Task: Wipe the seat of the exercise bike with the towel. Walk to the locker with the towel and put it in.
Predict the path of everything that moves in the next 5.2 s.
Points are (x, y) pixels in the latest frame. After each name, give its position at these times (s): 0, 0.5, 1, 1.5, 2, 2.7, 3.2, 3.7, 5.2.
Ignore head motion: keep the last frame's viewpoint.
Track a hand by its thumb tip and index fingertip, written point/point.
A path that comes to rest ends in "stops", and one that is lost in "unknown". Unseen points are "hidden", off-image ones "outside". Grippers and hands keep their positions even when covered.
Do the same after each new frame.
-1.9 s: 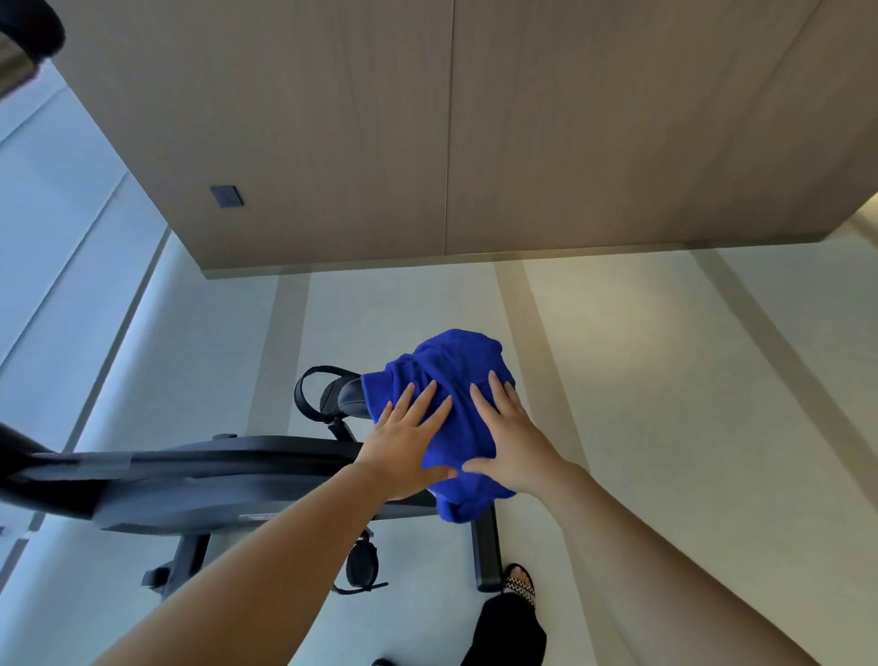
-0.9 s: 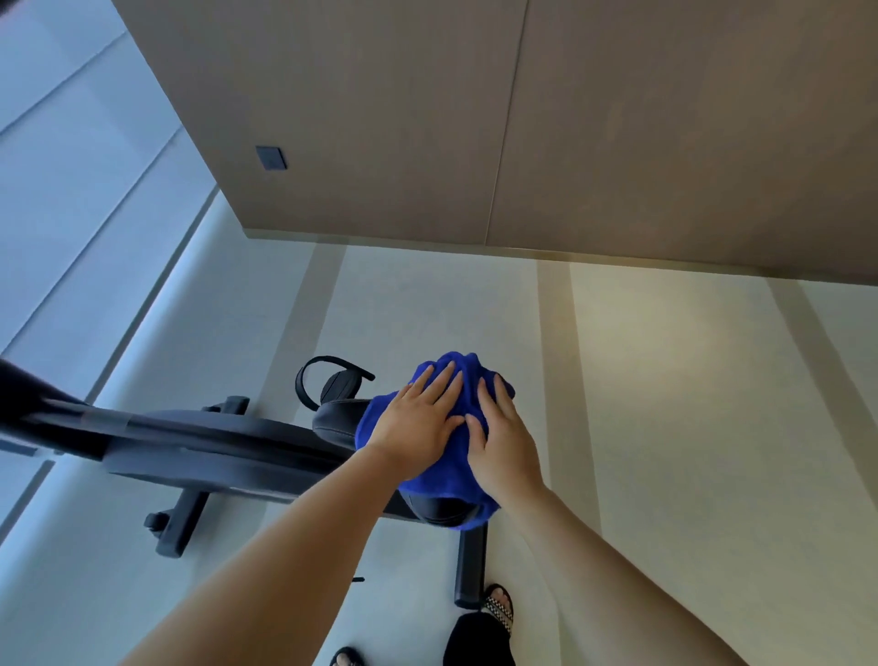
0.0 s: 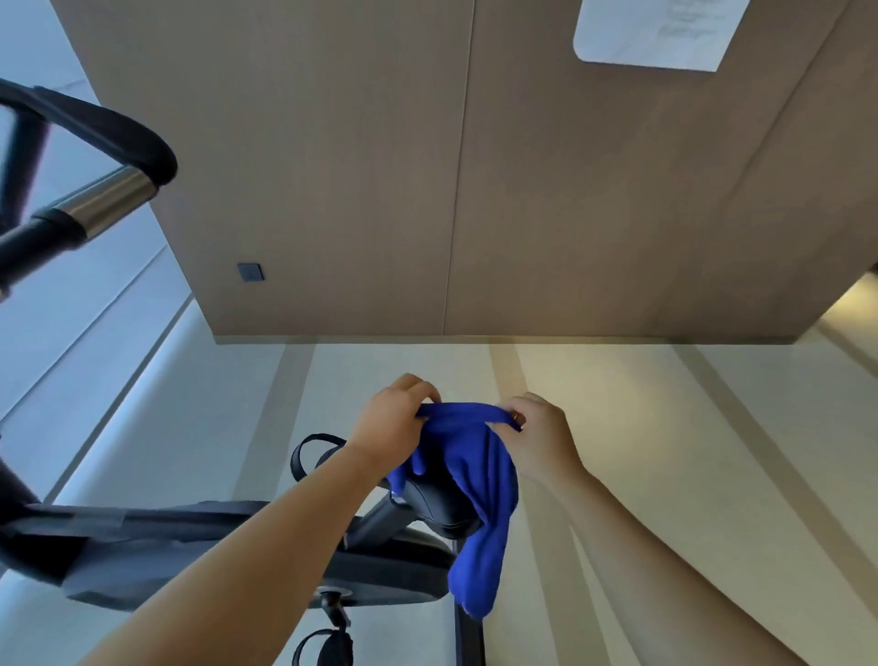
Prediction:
blue towel: (466, 467) (435, 450) (449, 442) (455, 406) (404, 448) (431, 431) (437, 437) (440, 459) outside
left hand: (420, 410)/(437, 400) (380, 433)/(403, 390) (474, 471)/(429, 427) (415, 414)/(418, 404) (367, 473)/(369, 414) (429, 430)/(421, 400) (449, 438)/(429, 413) (459, 520)/(458, 459) outside
right hand: (497, 421)/(492, 424) (458, 439)/(435, 400) (488, 458)/(467, 442) (461, 367)/(441, 354) (404, 420)/(394, 407) (439, 417)/(429, 400) (447, 437)/(435, 415) (460, 520)/(461, 465) outside

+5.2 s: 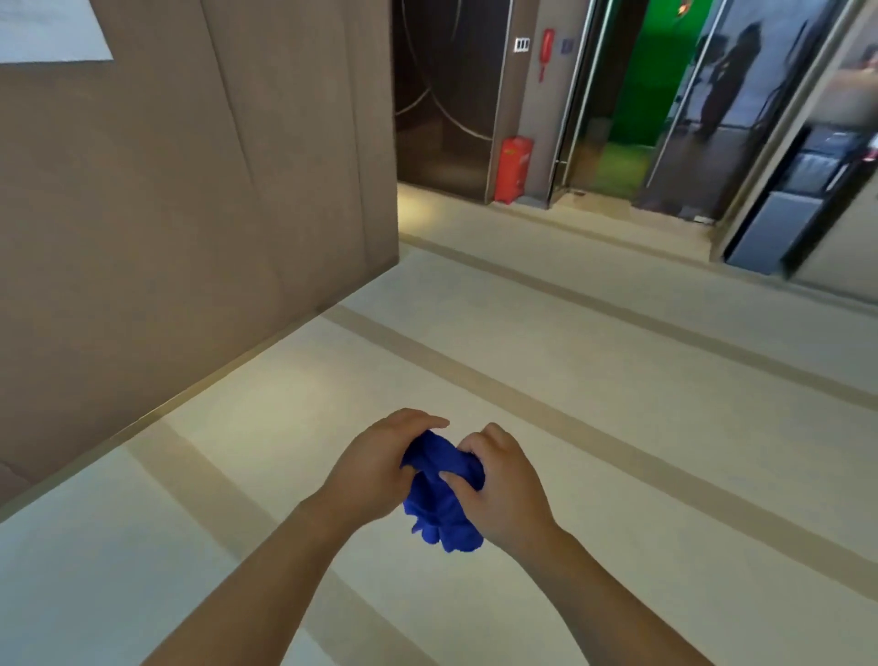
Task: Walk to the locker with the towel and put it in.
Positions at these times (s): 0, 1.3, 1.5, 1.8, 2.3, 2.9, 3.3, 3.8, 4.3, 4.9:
blue towel: (442, 492) (633, 246) (684, 228) (727, 213) (784, 186) (865, 171) outside outside outside outside
left hand: (398, 460)/(446, 421) (637, 229)/(644, 230) (686, 214)/(694, 215) (731, 200)/(737, 201) (796, 175)/(804, 175) (869, 161)/(872, 163) outside outside outside outside
right hand: (447, 471)/(457, 466) (653, 238)/(651, 232) (688, 224)/(693, 215) (735, 208)/(736, 205) (805, 184)/(802, 178) (877, 170)/(876, 164) outside outside outside outside

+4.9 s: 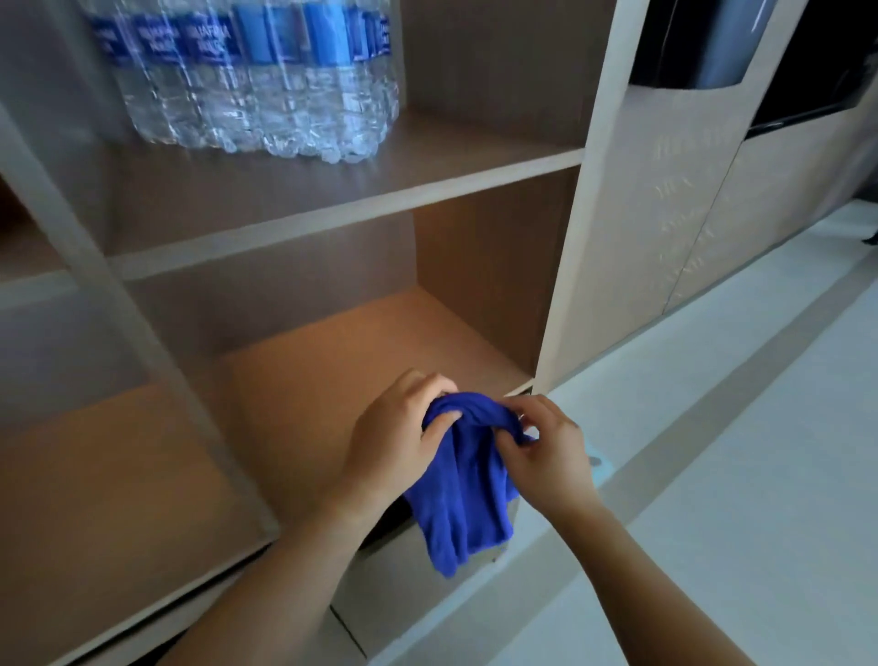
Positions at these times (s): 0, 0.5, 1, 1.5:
blue towel: (464, 478) (451, 407) (443, 411) (451, 386)
left hand: (454, 409)/(455, 401) (433, 380)/(428, 354) (449, 440)/(434, 410) (410, 360)/(411, 336)
right hand: (506, 434)/(492, 412) (454, 361)/(438, 348) (460, 428)/(439, 405) (444, 332)/(433, 325)

